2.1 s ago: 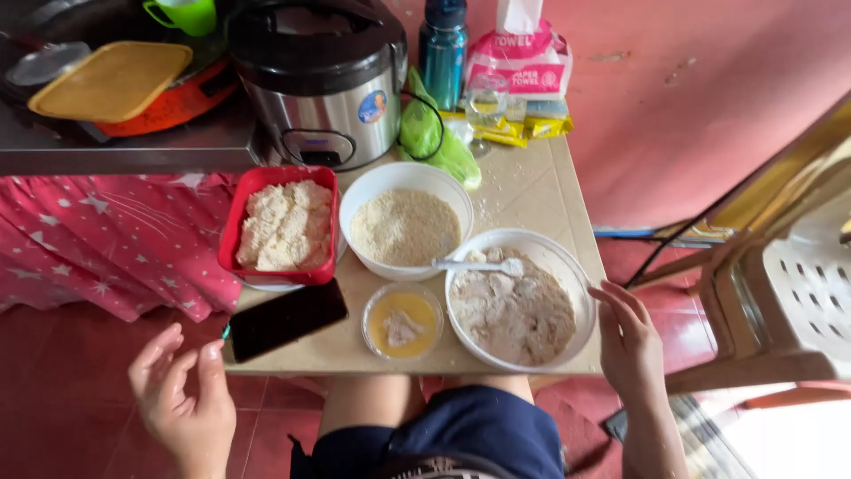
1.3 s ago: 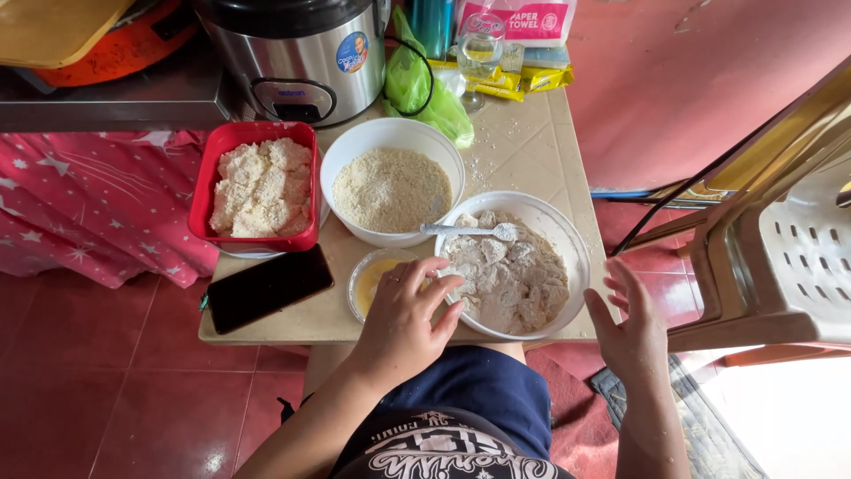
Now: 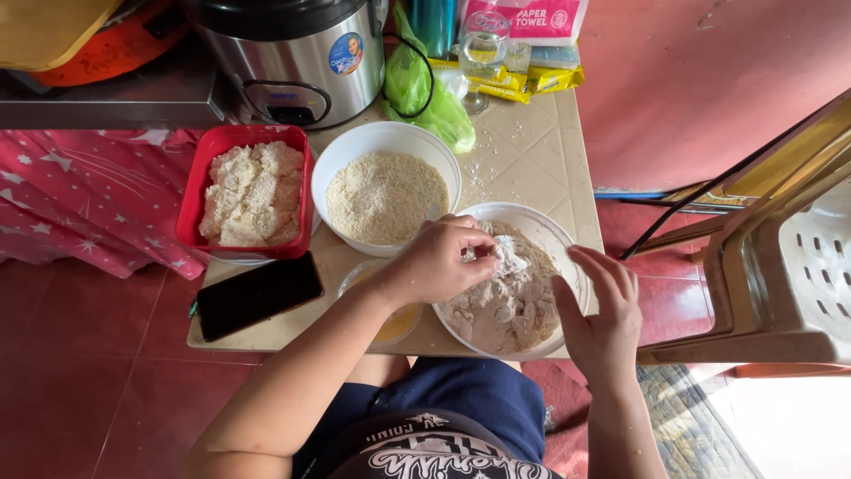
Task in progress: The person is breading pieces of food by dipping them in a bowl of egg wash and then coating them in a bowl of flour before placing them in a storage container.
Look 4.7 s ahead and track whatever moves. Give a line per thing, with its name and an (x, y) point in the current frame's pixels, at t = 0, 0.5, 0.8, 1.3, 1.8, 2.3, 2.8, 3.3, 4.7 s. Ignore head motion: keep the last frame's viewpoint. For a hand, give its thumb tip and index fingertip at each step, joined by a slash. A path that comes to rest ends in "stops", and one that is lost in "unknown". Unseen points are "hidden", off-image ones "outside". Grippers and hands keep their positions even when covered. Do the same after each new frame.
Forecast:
flour-coated meat strip: (487, 251) (489, 264) (492, 263) (489, 260) (406, 279) (397, 303) (392, 315) (390, 317) (379, 319)
left hand: (492, 262)/(492, 263) (490, 269)/(490, 274) (491, 268)/(489, 266) (486, 278)/(484, 279) (401, 277)/(397, 276) (391, 289)/(389, 291) (371, 277)/(373, 292) (373, 302)/(374, 299) (370, 319)/(370, 325)
right hand: (556, 279)/(571, 251) (508, 278)/(513, 270) (507, 276)/(509, 272) (516, 273)/(506, 278) (523, 291)/(524, 274) (527, 295)/(529, 276) (527, 285)/(536, 260) (522, 286)/(532, 261) (526, 285)/(530, 268)

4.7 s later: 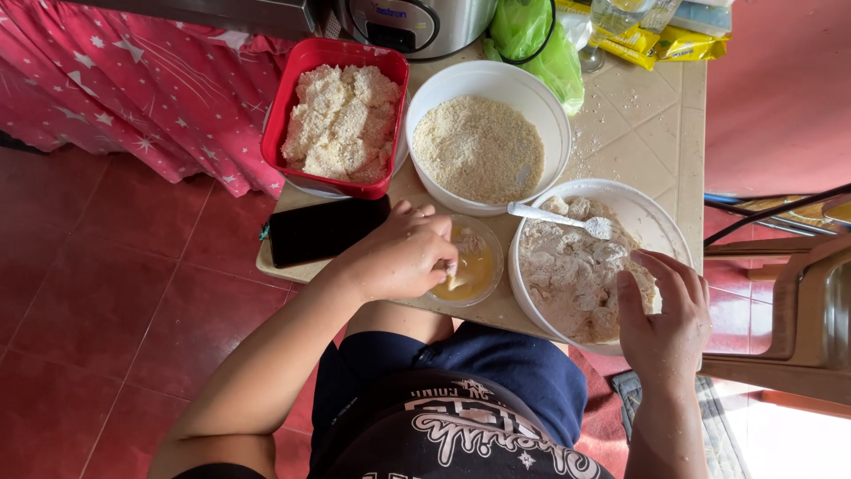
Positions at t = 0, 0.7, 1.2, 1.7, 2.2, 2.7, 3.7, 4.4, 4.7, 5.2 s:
flour-coated meat strip: (455, 277) hidden hidden (464, 246) (455, 263) (466, 262) (461, 251) (487, 170) (466, 160) (470, 155)
left hand: (445, 275)/(445, 281) (454, 269)/(449, 266) (445, 262)/(443, 265) (458, 250)/(452, 248) (448, 260)/(449, 267) (458, 263)/(450, 266) (470, 243)/(453, 253) (486, 148)/(484, 152) (446, 139)/(459, 127) (438, 139)/(452, 148)

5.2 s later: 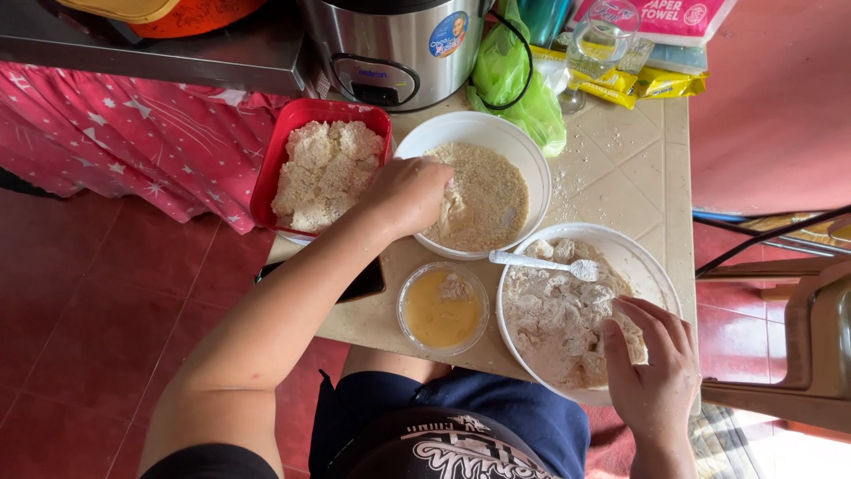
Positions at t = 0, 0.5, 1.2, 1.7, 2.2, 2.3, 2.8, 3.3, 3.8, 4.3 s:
small flour-coated meat piece: (453, 287) hidden hidden (457, 311) (452, 323) (451, 315) (443, 315) (445, 312) stops
left hand: (418, 191)/(433, 198) (447, 312)/(454, 296) (441, 300)/(442, 306) (432, 300)/(438, 307) (440, 310)/(442, 314) (437, 303)/(443, 309) (441, 309)/(442, 294) (439, 304)/(448, 312) (430, 299)/(435, 306) (442, 311)/(432, 316)

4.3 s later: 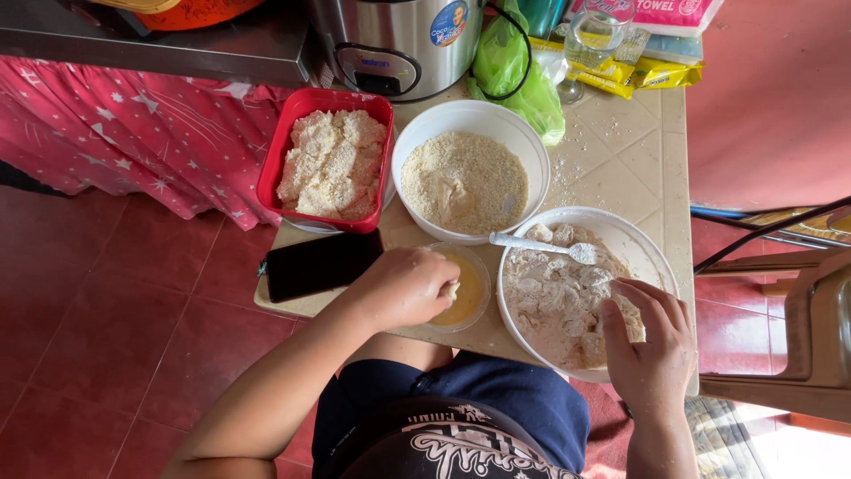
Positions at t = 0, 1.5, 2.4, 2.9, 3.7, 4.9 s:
small flour-coated meat piece: (452, 289) (434, 192) (425, 193) stops
left hand: (445, 292)/(435, 297) (430, 190)/(419, 194) (475, 195)/(489, 171) (431, 281)/(438, 260) (466, 301)/(478, 288) (565, 313)/(592, 273)
right hand: (612, 301)/(615, 284) (614, 301)/(619, 287) (572, 322)/(578, 285) (569, 283)/(570, 265) (575, 292)/(591, 269) (600, 285)/(596, 260)

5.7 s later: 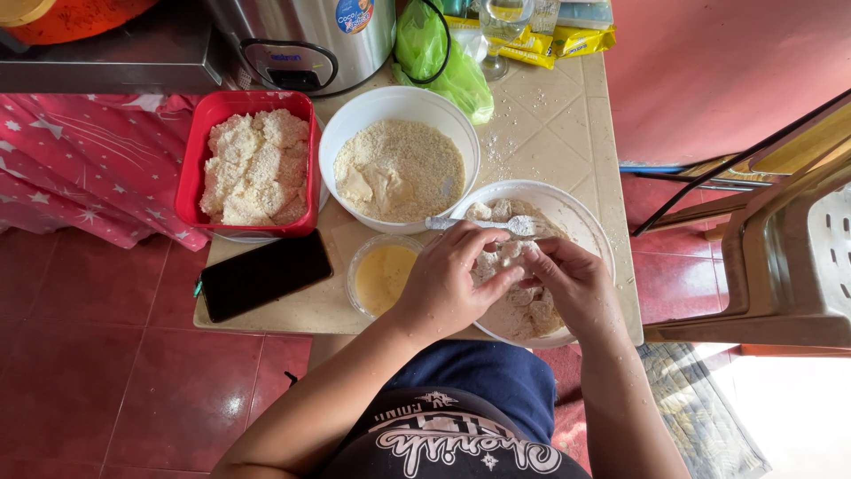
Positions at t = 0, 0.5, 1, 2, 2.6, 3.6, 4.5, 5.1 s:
left hand: (518, 269)/(505, 235) (509, 246)/(507, 244) (510, 263)/(506, 250) (507, 279)/(500, 260) (507, 242)/(504, 229) (458, 247)/(456, 235) (502, 266)/(502, 264) (481, 263)/(483, 244)
right hand: (528, 250)/(520, 253) (514, 273)/(517, 260) (529, 257)/(527, 247) (552, 243)/(543, 241) (515, 268)/(524, 250) (493, 311)/(485, 309) (528, 288)/(531, 254) (510, 296)/(496, 283)

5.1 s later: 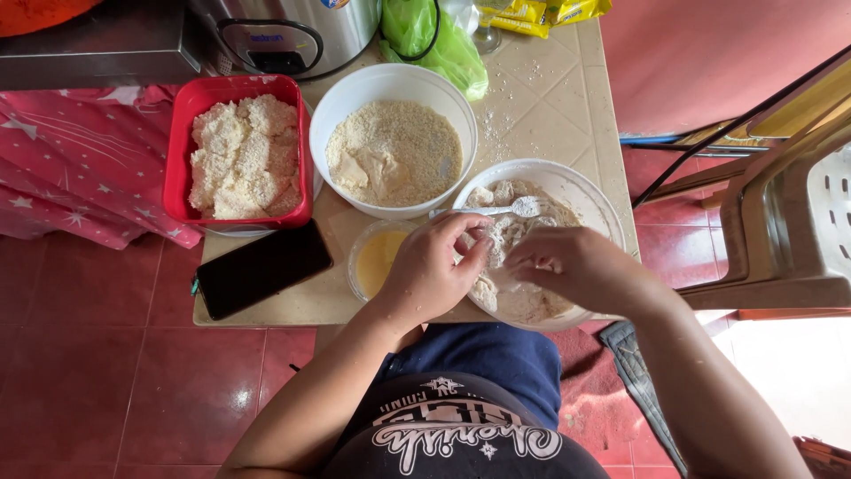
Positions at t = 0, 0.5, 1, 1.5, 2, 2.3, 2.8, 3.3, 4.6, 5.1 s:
thin flour-coated meat piece: (527, 235) (528, 233) (532, 241) (404, 260) (400, 271) (397, 270) (406, 270) (399, 260) (396, 279) hidden
left hand: (486, 243)/(487, 222) (517, 246)/(516, 241) (523, 245)/(514, 252) (397, 257)/(394, 262) (372, 259)/(381, 262) (367, 259)/(376, 266) (385, 266)/(390, 270) (395, 265)/(383, 271) (381, 281)/(380, 269) (375, 270)/(385, 267)
right hand: (516, 274)/(502, 262) (544, 242)/(544, 218) (537, 263)/(539, 225) (554, 237)/(556, 214) (556, 238)/(558, 216) (555, 240)/(557, 217) (554, 241)/(555, 220) stops

